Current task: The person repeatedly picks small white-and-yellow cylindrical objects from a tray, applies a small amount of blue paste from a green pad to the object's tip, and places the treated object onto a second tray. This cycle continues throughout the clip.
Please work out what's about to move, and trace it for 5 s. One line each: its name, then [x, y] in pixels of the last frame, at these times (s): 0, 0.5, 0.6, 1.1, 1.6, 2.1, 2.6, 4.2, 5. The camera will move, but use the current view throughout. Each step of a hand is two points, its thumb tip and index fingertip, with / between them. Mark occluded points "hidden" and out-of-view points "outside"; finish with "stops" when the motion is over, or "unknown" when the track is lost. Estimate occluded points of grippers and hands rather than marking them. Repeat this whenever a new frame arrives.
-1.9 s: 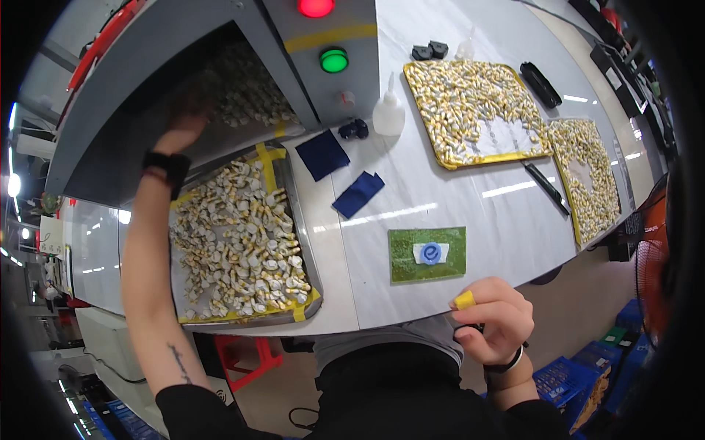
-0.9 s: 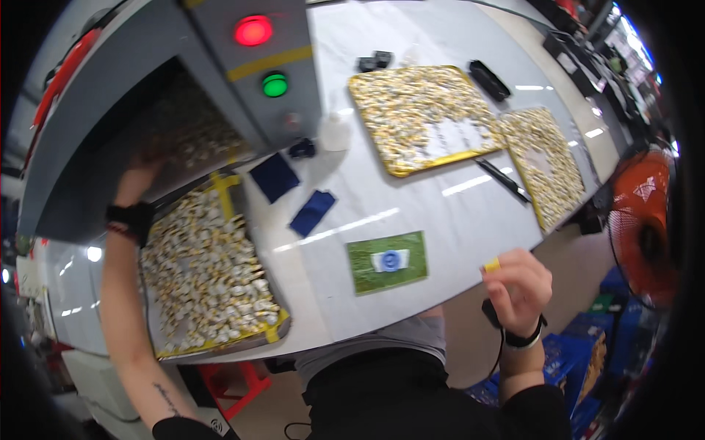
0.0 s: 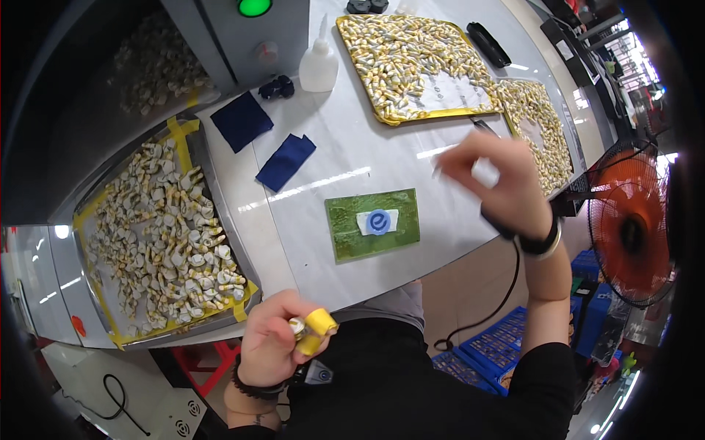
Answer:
white-and-gold figurine body: [297, 327] [304, 307] [303, 317] [351, 320] [372, 333] [367, 321] [362, 337] [344, 318] [370, 342]
small white-and-gold figurine limb: hidden hidden hidden [373, 309] [383, 319] [392, 329] [386, 346] [367, 321] [392, 346]
small white-and-gold figurine limb: hidden hidden hidden hidden hidden hidden hidden [387, 224] [379, 328]
left hand: [271, 327]/[318, 325] [287, 336]/[319, 291] [293, 337]/[322, 295] [330, 324]/[359, 317] [353, 318]/[379, 326] [382, 350]/[365, 301] [384, 375]/[357, 314] [367, 335]/[334, 303] [385, 351]/[363, 330]
right hand: [449, 173]/[443, 163] [417, 229]/[407, 221] [409, 230]/[400, 225] [393, 293]/[388, 292] [381, 304]/[378, 302] [500, 186]/[508, 150] [539, 132]/[541, 122] [409, 238]/[398, 228] [383, 327]/[392, 324]

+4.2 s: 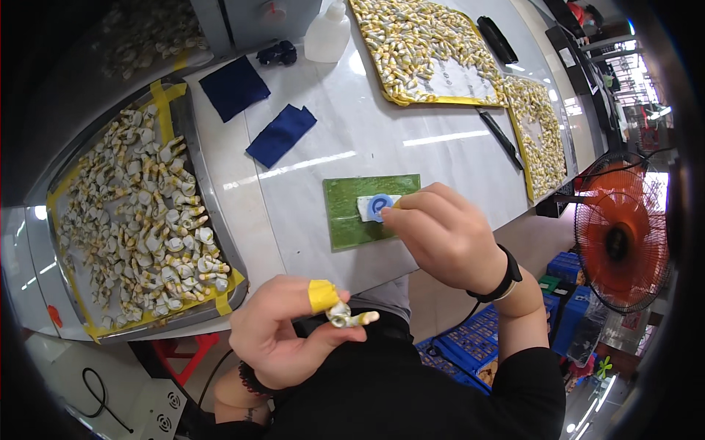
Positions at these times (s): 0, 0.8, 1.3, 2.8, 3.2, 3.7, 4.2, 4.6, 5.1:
white-and-gold figurine body: [339, 316] [368, 342] [364, 322] hidden hidden hidden hidden hidden hidden
small white-and-gold figurine limb: [365, 319] [393, 346] [383, 343] hidden hidden hidden hidden hidden hidden
small white-and-gold figurine limb: [383, 211] [381, 328] [387, 323] hidden hidden hidden hidden hidden hidden
white-and-gold figurine body: hidden hidden hidden hidden [249, 433] [346, 304] [328, 324] [319, 324] [344, 314]
left hand: [364, 334]/[328, 299] [384, 351]/[362, 329] [384, 335]/[369, 307] [100, 83]/[91, 65] [263, 406]/[266, 379] [340, 317]/[367, 287] [325, 344]/[351, 300] [320, 353]/[324, 303] [312, 309]/[357, 312]
right hand: [406, 227]/[396, 216] [384, 326]/[398, 324] [395, 323]/[398, 313] [465, 248]/[474, 229] [476, 70]/[473, 59] [472, 68]/[472, 64] [437, 202]/[428, 190] [416, 221]/[407, 210] [401, 273]/[392, 274]

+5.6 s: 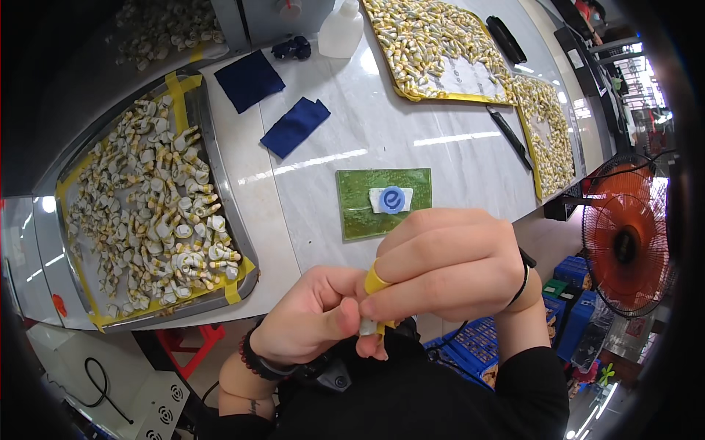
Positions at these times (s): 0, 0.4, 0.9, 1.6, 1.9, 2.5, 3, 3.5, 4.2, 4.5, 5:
white-and-gold figurine body: [368, 326] [371, 318] [378, 332] [385, 339] [381, 340] [314, 307] [298, 307] [307, 318] [355, 320] [365, 327] [368, 331]
small white-and-gold figurine limb: [392, 311] [391, 331] [396, 345] [404, 355] [400, 353] [321, 317] [306, 320] [317, 334] [379, 334] [391, 339] [394, 339]
left hand: [343, 310]/[389, 312] [387, 348]/[368, 295] [394, 355]/[373, 319] [397, 359]/[381, 348] [395, 360]/[378, 348] [293, 316]/[326, 295] [279, 319]/[311, 292] [290, 341]/[327, 297] [369, 334]/[349, 300] [382, 338]/[361, 309] [391, 342]/[365, 306]
right hand: [391, 299]/[378, 295] [418, 317]/[413, 311] [421, 329]/[416, 338] [433, 337]/[428, 328] [431, 338]/[424, 328] [554, 134]/[553, 124] [544, 113]/[544, 107] [422, 205]/[417, 200] [402, 304]/[409, 297] [393, 319]/[402, 317] [402, 316]/[405, 308]

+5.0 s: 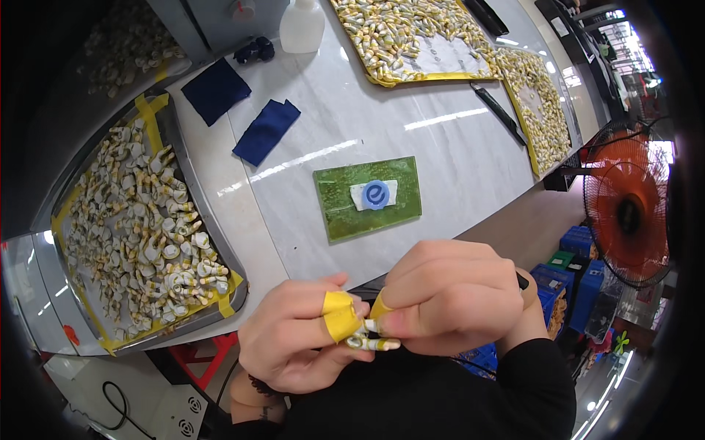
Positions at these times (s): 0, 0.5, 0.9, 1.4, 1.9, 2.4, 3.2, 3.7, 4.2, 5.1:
white-and-gold figurine body: [357, 338] [359, 332] [367, 337] [367, 325] [370, 339] [370, 346] [376, 335] [377, 328] [202, 306] hidden
small white-and-gold figurine limb: [386, 344] [350, 344] [362, 343] [364, 330] [366, 347] [373, 348] [380, 337] [382, 333] hidden hidden
small white-and-gold figurine limb: [372, 324] [369, 350] [377, 352] [375, 342] [379, 355] [385, 361] [393, 350] [393, 344] hidden hidden
left hand: [384, 346]/[350, 314] [369, 340]/[357, 307] [376, 343]/[361, 321] [378, 336]/[363, 311] [373, 341]/[364, 322] [383, 359]/[368, 339] [386, 350]/[379, 328] [389, 342]/[376, 310] [206, 329]/[183, 303] [184, 353]/[211, 325]
right hand: [390, 321]/[390, 316] [386, 341]/[385, 321] [382, 349]/[386, 330] [385, 340]/[392, 318] [397, 330]/[398, 326] [389, 354]/[394, 337] [392, 347]/[396, 329] [402, 343]/[399, 325] [426, 304]/[433, 275] [493, 59]/[492, 51]

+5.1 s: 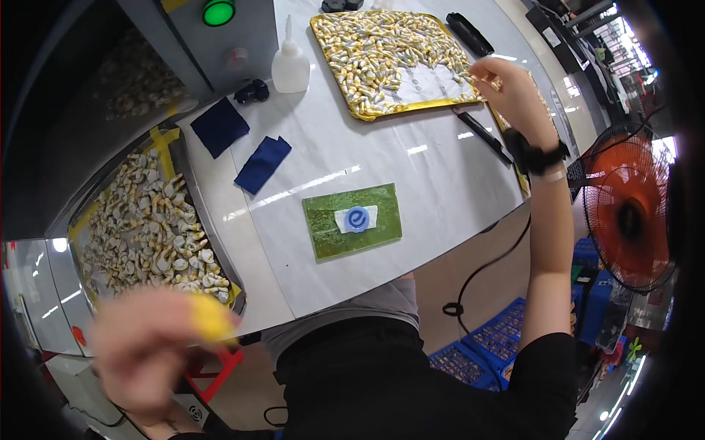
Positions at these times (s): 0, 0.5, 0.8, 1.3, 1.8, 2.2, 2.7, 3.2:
white-and-gold figurine body: hidden [293, 353] [296, 324] [300, 312] [332, 320] [336, 320] [338, 323] [323, 323]
small white-and-gold figurine limb: hidden hidden [368, 224] [351, 258] [325, 305] [337, 317] [351, 330] [339, 333]
left hand: [190, 327]/[213, 304] [271, 372]/[316, 342] [285, 338]/[309, 304] [276, 320]/[317, 295] [312, 307]/[345, 312] [319, 307]/[346, 307] [346, 338]/[335, 305] [331, 336]/[323, 303]
right hand: [478, 86]/[478, 77] [430, 150]/[421, 145] [391, 227]/[377, 217] [385, 226]/[379, 222] [359, 303]/[344, 291] [349, 301]/[337, 295] [365, 326]/[355, 320] [532, 132]/[534, 116]

